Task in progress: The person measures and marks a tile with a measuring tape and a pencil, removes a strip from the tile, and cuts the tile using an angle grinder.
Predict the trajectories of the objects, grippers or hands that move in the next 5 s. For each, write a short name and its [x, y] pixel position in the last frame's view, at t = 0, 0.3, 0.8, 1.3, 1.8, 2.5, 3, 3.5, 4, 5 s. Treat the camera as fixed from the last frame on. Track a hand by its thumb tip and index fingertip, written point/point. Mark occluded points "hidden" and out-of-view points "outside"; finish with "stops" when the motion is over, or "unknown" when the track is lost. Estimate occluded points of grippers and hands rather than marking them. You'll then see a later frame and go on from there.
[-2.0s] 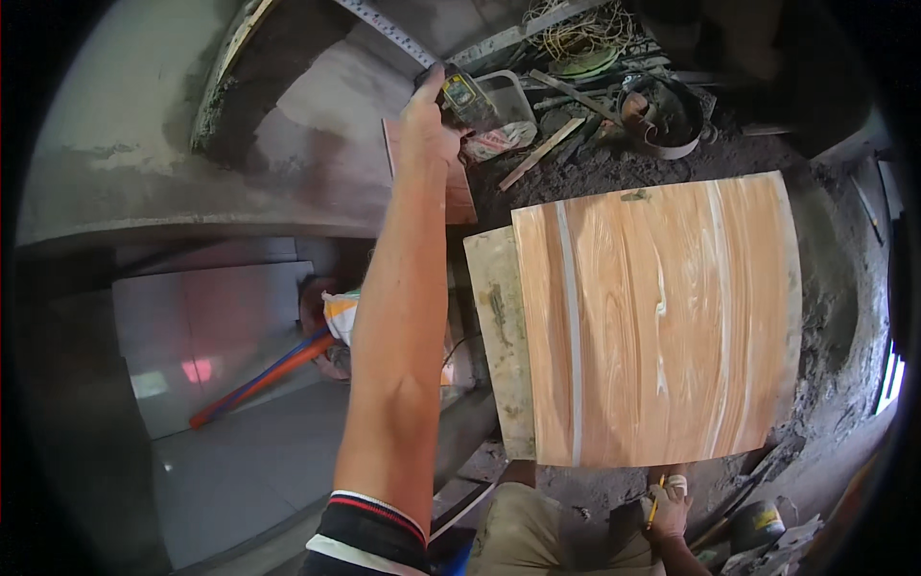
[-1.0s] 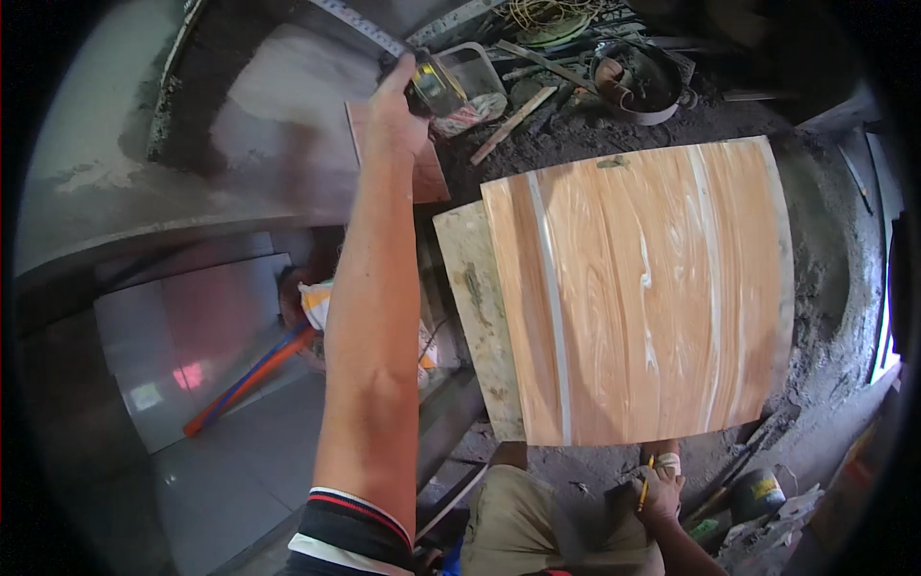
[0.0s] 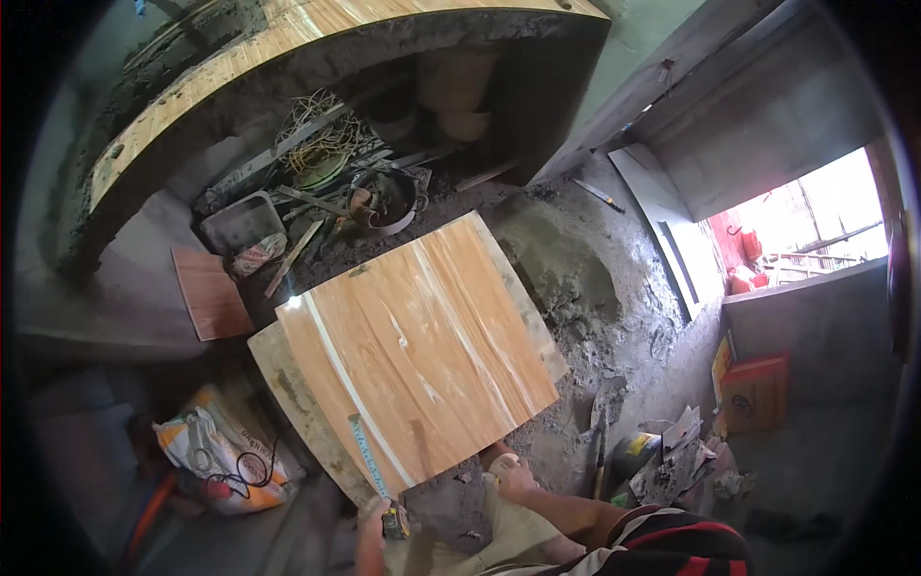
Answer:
yellow and black tape measure: [394, 521] [388, 557] [404, 572] [439, 556] [499, 511] [442, 468] [473, 454] [476, 462] [484, 461] [486, 456]
yellow pencil: [502, 443] [502, 421] [583, 460] [453, 537] [491, 510] [429, 469] [460, 451] [459, 455] [465, 429] [436, 481]
left hand: [384, 501]/[393, 503] [377, 535]/[384, 536] [395, 553]/[400, 555] [424, 547]/[427, 541] [443, 518]/[446, 514] [380, 483]/[376, 486] [433, 476]/[417, 474] [464, 457]/[428, 464] [467, 454]/[431, 462] [472, 460]/[455, 460]
right hand: [492, 477]/[487, 467] [503, 432]/[504, 426] [580, 470]/[587, 461] [462, 555]/[455, 527] [500, 529]/[487, 503] [443, 485]/[429, 467] [478, 464]/[458, 446] [476, 470]/[460, 448] [454, 447]/[454, 443] [427, 483]/[423, 478]

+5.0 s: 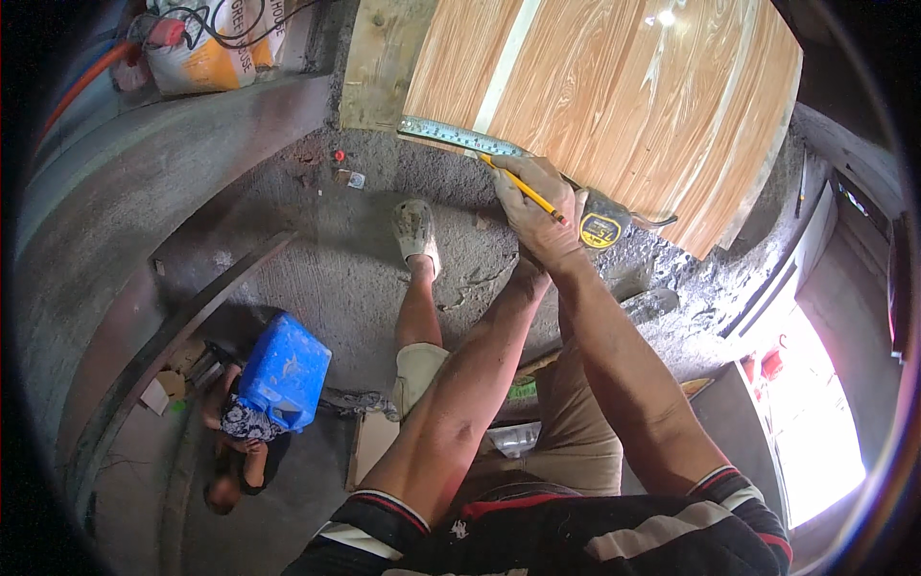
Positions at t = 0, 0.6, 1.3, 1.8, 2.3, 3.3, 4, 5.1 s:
yellow and black tape measure: [602, 225] [605, 223] [599, 222] [616, 239] [498, 384] [459, 511] [430, 510] outside
yellow pencil: [521, 186] [522, 185] [517, 190] [710, 150] [718, 115] [747, 90] [763, 195] [459, 490]
left hand: [578, 209]/[551, 186] [578, 209]/[537, 180] [580, 204]/[523, 169] [589, 188]/[519, 153] [466, 347]/[417, 319] [437, 493]/[401, 477] [435, 484]/[415, 453] [453, 542]/[447, 489]
right hand: [502, 175]/[503, 161] [502, 175]/[501, 161] [500, 176]/[498, 161] [695, 129]/[689, 122] [703, 102]/[696, 100] [725, 76]/[719, 70] [746, 215]/[745, 212] [485, 513]/[497, 479]

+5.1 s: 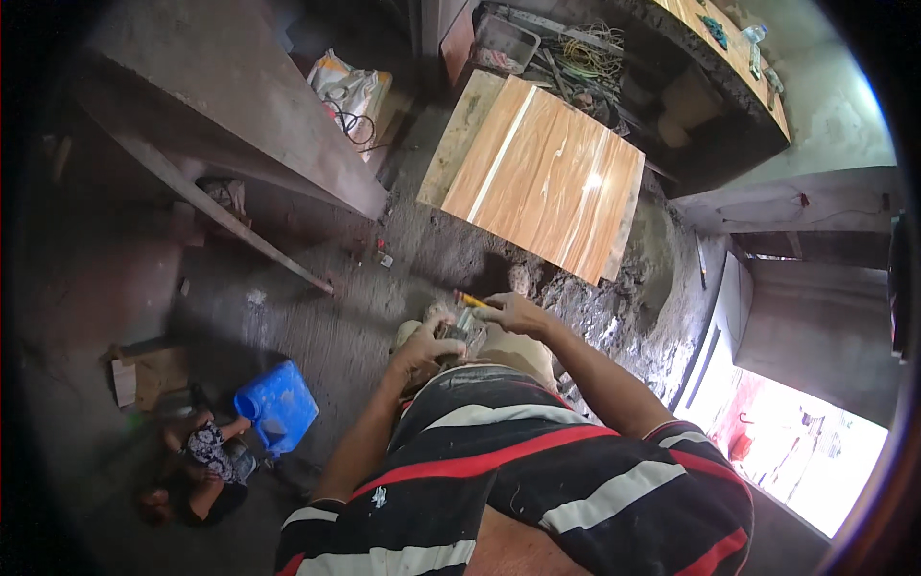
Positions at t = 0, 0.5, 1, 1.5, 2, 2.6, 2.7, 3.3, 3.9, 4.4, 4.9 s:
yellow and black tape measure: [450, 336] [461, 313] [531, 251] [418, 137] [339, 68] [330, 79] [336, 72] [329, 78] stops
yellow pencil: [473, 301] [506, 305] [546, 239] [583, 232] [562, 338] [541, 327] [546, 315] [591, 299] hidden hidden hidden
left hand: [468, 350]/[463, 320] [472, 298]/[470, 290] [529, 249]/[523, 249] [416, 136]/[412, 142] [344, 72]/[332, 68] [325, 84]/[322, 72] [342, 84]/[334, 74] [405, 241]/[391, 226] [421, 274]/[407, 262] [359, 347]/[347, 344] [370, 362]/[362, 362]
right hand: [488, 306]/[491, 306] [500, 320]/[505, 299] [542, 253]/[536, 248] [586, 241]/[587, 252] [572, 341]/[575, 356] [548, 331]/[546, 342] [557, 316]/[554, 327] [590, 303]/[591, 300] [606, 336]/[608, 339] [586, 304]/[589, 306] [577, 277]/[577, 274]

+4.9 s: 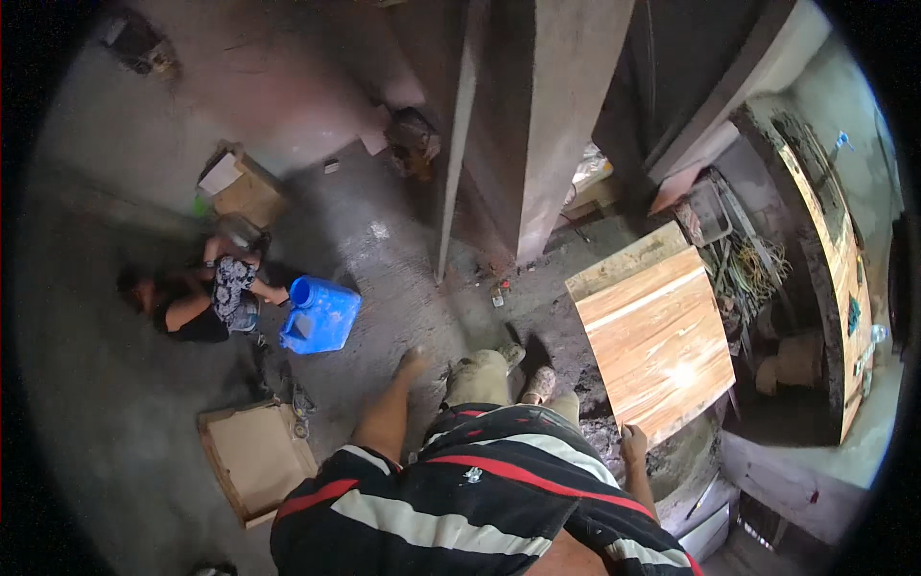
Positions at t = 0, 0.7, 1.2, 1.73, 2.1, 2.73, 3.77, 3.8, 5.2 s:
yellow pencil: hidden [619, 468] [597, 473] [522, 487] [511, 496] hidden hidden hidden [515, 472]
left hand: [435, 355]/[428, 349] [370, 319]/[371, 317] [355, 230]/[356, 223] [290, 186]/[292, 180] [229, 200]/[229, 195] [237, 200]/[238, 200] [230, 249]/[230, 253] [229, 249]/[230, 253] [203, 245]/[201, 246]
right hand: [622, 431]/[622, 429] [616, 474]/[616, 475] [590, 483]/[590, 482] [515, 495]/[516, 497] [505, 499]/[512, 494] [492, 503]/[498, 498] [498, 491]/[503, 483] [499, 490]/[504, 482] [512, 475]/[510, 480]

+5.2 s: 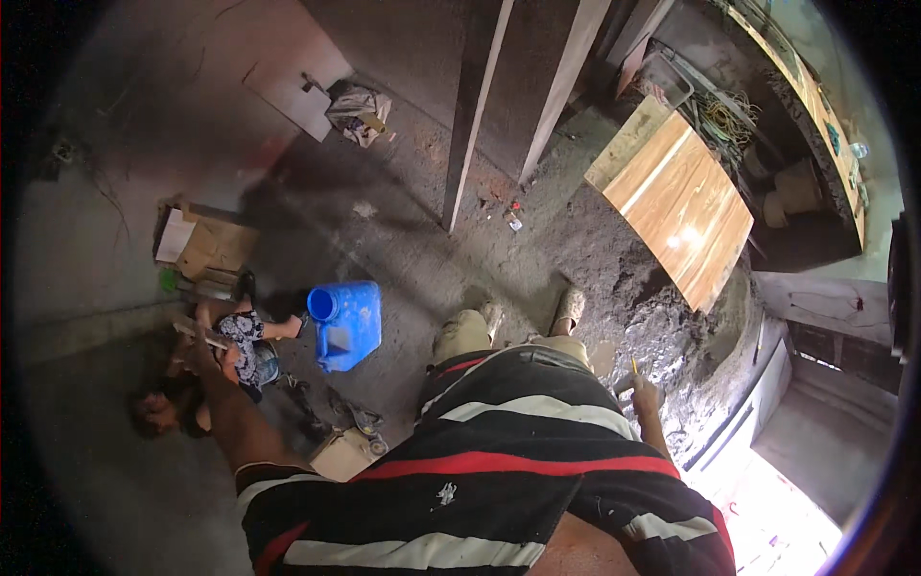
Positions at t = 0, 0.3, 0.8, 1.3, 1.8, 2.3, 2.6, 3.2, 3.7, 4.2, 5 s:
yellow pencil: [635, 370] [631, 378] [642, 327] [708, 298] [733, 292] [786, 300] [772, 263] [740, 199] [716, 191] [700, 172] [689, 164]
long narrow wood-look tile strip: [202, 334] [196, 342] [275, 310] [636, 263] [684, 275] [734, 272] [731, 266] [689, 162] [690, 204] [675, 185] [665, 178]
left hand: [191, 329]/[190, 333] [186, 331]/[185, 334] [208, 336]/[203, 329] [516, 254]/[509, 237] [615, 266]/[608, 244] [632, 209]/[633, 220] [692, 199]/[692, 218] [703, 145]/[704, 155] [658, 236]/[649, 238] [630, 226]/[629, 230] [622, 235]/[620, 238]
right hand: [635, 373]/[632, 380] [631, 383]/[630, 389] [631, 336]/[631, 346] [701, 294]/[680, 279] [730, 277]/[719, 279] [777, 286]/[765, 280] [754, 269]/[746, 255] [726, 194]/[715, 199] [705, 191]/[698, 191] [693, 170]/[687, 171] [682, 166]/[680, 171]

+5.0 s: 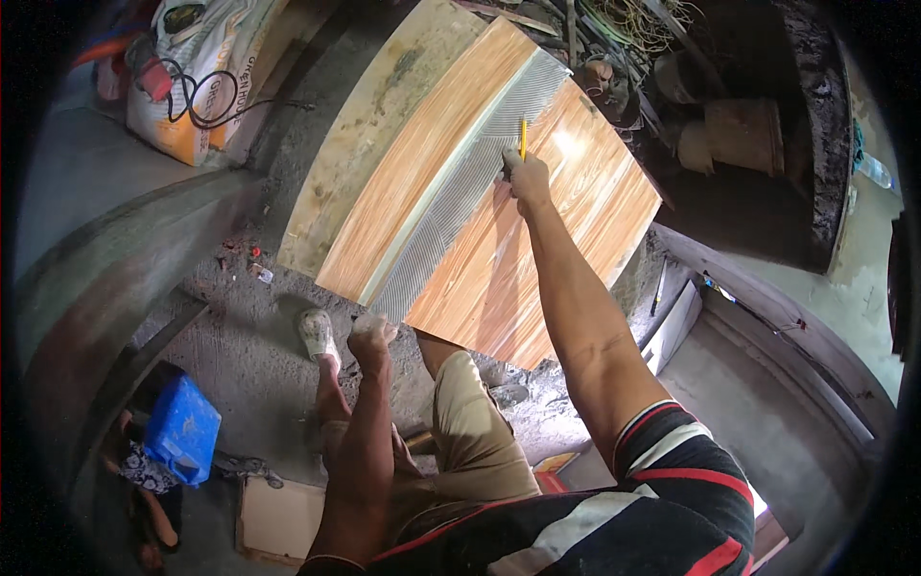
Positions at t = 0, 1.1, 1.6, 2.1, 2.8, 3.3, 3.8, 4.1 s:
yellow pencil: [524, 140] [539, 57] [565, 58] [572, 55] [577, 55] [585, 50] [577, 49] [595, 49]
long narrow wood-look tile strip: [463, 180] [448, 179] [464, 174] [456, 192] [452, 202] [457, 197] [451, 199] [458, 192]
right hand: [505, 146]/[501, 157] [539, 70]/[548, 60] [544, 70]/[552, 63] [553, 70]/[566, 70] [557, 63]/[560, 59] [562, 62]/[566, 58] [557, 62]/[563, 62] [562, 64]/[572, 63]

